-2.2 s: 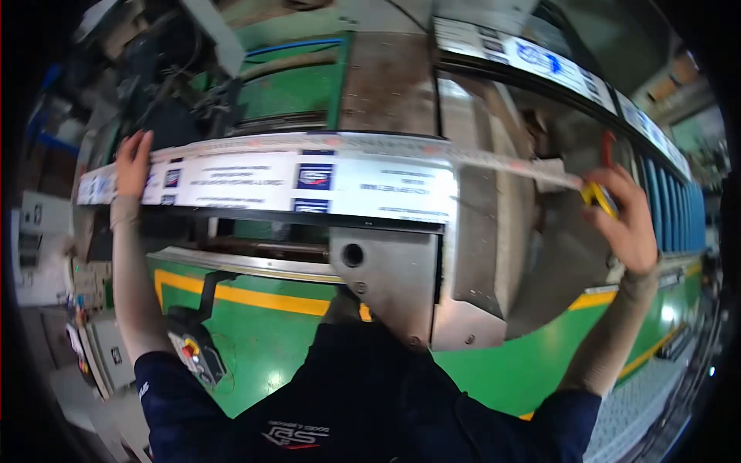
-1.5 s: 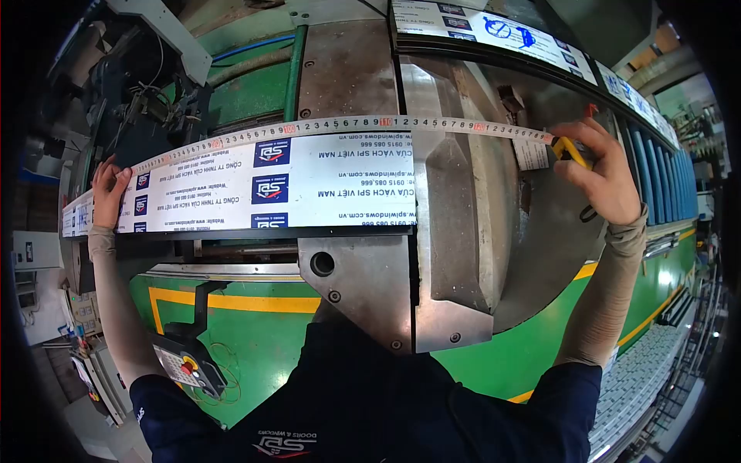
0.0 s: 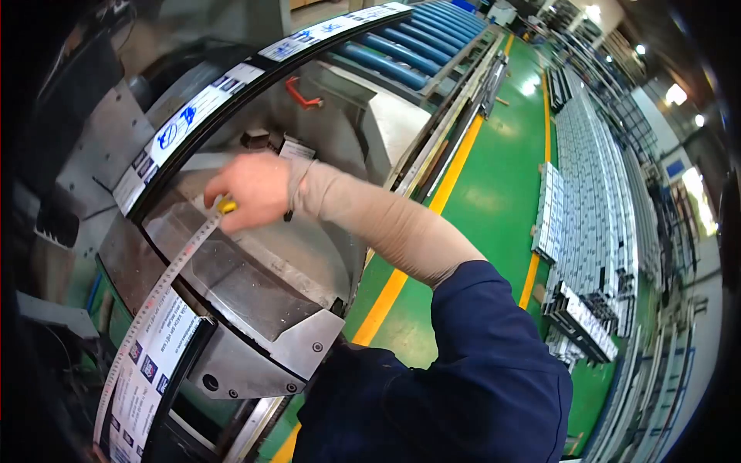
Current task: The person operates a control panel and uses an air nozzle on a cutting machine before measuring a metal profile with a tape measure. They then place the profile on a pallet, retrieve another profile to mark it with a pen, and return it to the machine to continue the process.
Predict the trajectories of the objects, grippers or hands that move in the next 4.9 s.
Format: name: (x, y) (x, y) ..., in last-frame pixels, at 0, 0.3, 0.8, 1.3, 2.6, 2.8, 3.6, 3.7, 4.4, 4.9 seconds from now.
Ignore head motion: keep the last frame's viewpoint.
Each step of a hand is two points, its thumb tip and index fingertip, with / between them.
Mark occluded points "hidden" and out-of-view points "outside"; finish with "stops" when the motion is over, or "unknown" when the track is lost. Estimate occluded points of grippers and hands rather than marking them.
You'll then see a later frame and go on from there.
yellow tape measure: (228, 206) (241, 230) outside outside hidden hidden hidden hidden hidden hidden
white-wrapped profile marked VK2 1126: (139, 399) (139, 399) (139, 399) (139, 399) (139, 399) (139, 399) hidden hidden outside outside
right hand: (228, 225)/(220, 205) (242, 254)/(233, 229) outside outside outside unknown

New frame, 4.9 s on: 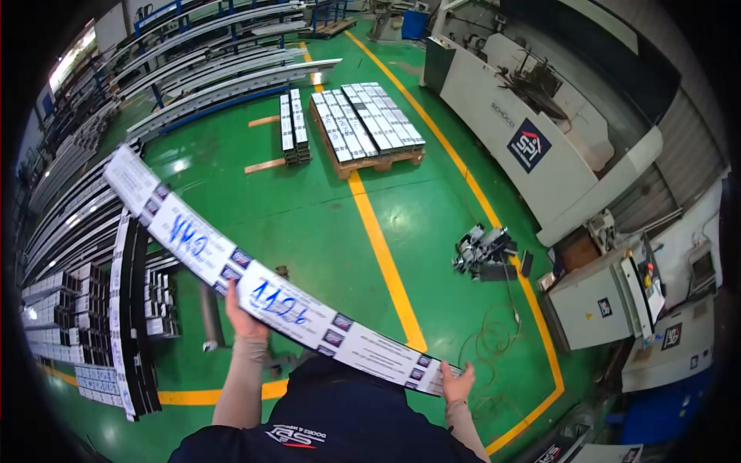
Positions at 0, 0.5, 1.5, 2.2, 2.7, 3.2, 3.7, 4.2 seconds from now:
white-wrapped profile marked VK2 1126: (278, 306) (323, 120) (362, 79) (363, 92) (374, 101) (378, 103) stops
left hand: (230, 282)/(245, 270) (300, 110)/(309, 113) (352, 95)/(352, 105) (349, 108)/(346, 116) (356, 121)/(352, 124) stops
right hand: (448, 364)/(464, 364) (458, 216)/(450, 221) (398, 128)/(393, 133) (378, 135)/(376, 140) (377, 147)/(379, 150) stops

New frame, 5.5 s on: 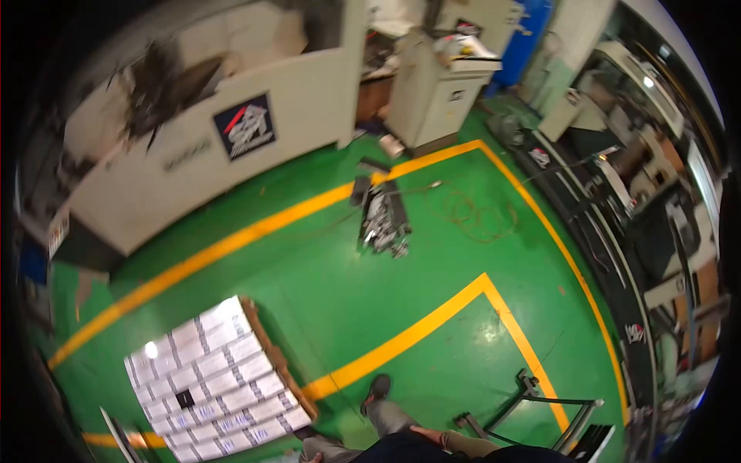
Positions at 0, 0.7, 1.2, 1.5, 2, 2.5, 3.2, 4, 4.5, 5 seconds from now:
white-wrapped profile with black band and blue scribbles: hidden (685, 257) (685, 257) (685, 257) (685, 257) (685, 257) (683, 254) (692, 268) (691, 295) (680, 315)
left hand: (319, 427)/(322, 427) (433, 278)/(427, 280) (555, 250)/(549, 249) (574, 267)/(569, 264) (632, 249)/(629, 249) (678, 233)/(677, 234) (673, 214)/(670, 216) (688, 240)/(688, 246) (691, 275)/(689, 279) (695, 300)/(693, 306)
right hand: (410, 428)/(404, 438) (499, 358)/(495, 361) (551, 340)/(545, 344) (619, 304)/(615, 307) (607, 285)/(601, 289) (649, 302)/(647, 305) (630, 284)/(628, 287) (679, 263)/(676, 265) (693, 288)/(691, 290) (693, 321)/(691, 326)

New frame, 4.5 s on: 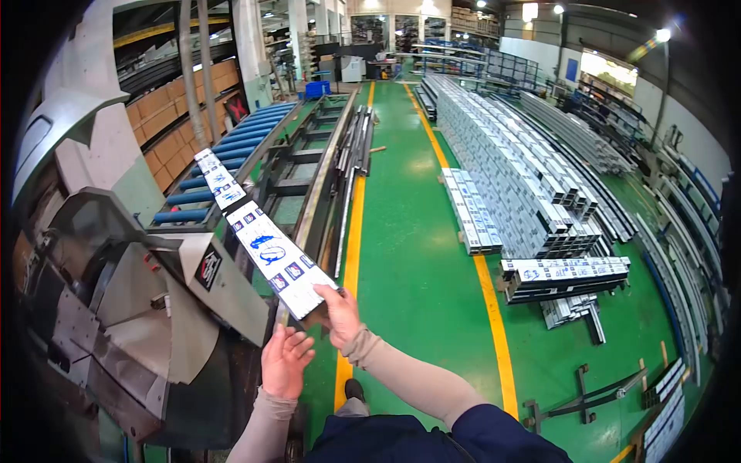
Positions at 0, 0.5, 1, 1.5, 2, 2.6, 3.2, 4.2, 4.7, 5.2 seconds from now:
white-wrapped profile with black band and blue scribbles: (235, 205) (278, 211) (306, 198) (371, 160) (433, 141) (472, 160) (474, 186) (481, 201) (482, 200) (479, 195)
left hand: (275, 329)/(292, 331) (262, 190)/(275, 190) (306, 166)/(312, 165) (373, 119)/(377, 121) (430, 125)/(434, 130) (469, 160)/(471, 166) (471, 184)/(470, 189) (481, 202)/(477, 209) (483, 200)/(479, 206) (449, 204)/(446, 205)
right hand: (317, 286)/(315, 285) (417, 221)/(418, 222) (427, 234)/(429, 239) (475, 204)/(473, 210) (494, 194)/(491, 204) (499, 198)/(494, 206) (492, 216)/(489, 219) (496, 240)/(497, 245) (491, 244)/(493, 248) (445, 235)/(442, 237)

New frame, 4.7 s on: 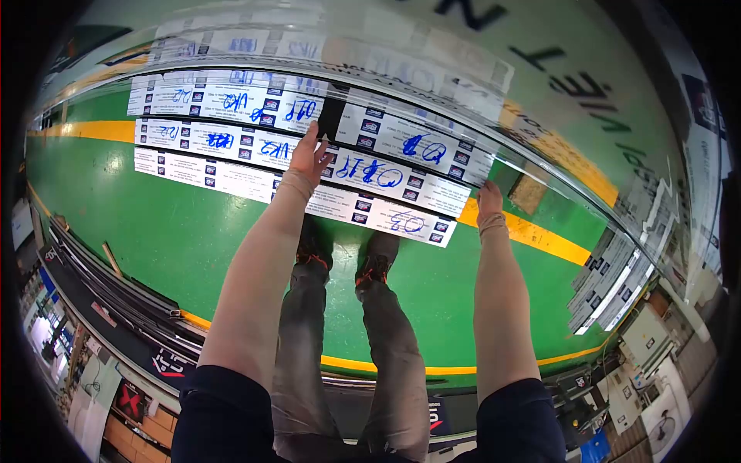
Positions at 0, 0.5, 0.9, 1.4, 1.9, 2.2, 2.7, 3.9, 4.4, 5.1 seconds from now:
white-wrapped profile with black band and blue scribbles: (307, 112) (281, 122) (281, 122) (281, 122) (281, 122) (281, 122) (281, 122) hidden hidden hidden
left hand: (316, 123)/(320, 127) (324, 282)/(308, 265) (328, 404)/(306, 374) (287, 459)/(277, 430) outside/(379, 450) outside/(451, 457) (593, 462)/(580, 438) outside outside outside
right hand: (480, 186)/(481, 176) (419, 307)/(411, 303) (435, 422)/(431, 419) outside/(558, 447) unknown

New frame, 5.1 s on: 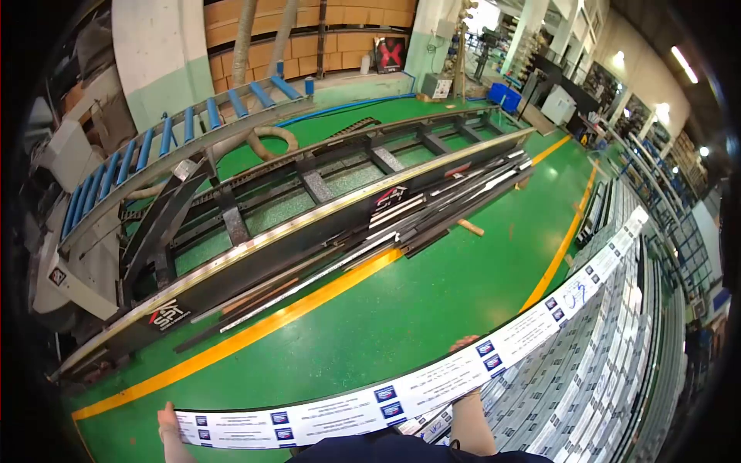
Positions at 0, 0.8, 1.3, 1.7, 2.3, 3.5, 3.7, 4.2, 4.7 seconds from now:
long white-wrapped profile: (486, 359) outside (417, 401) (421, 402) (337, 455) outside outside outside (186, 425)
left hand: (173, 401)/(173, 404) outside unknown
right hand: (488, 341)/(480, 336) (464, 380)/(444, 375) (424, 384)/(411, 394) (426, 374)/(388, 381) (457, 393)/(419, 395) (324, 456)/(312, 450) outside/(323, 460) outside/(291, 461) (307, 438)/(263, 444)

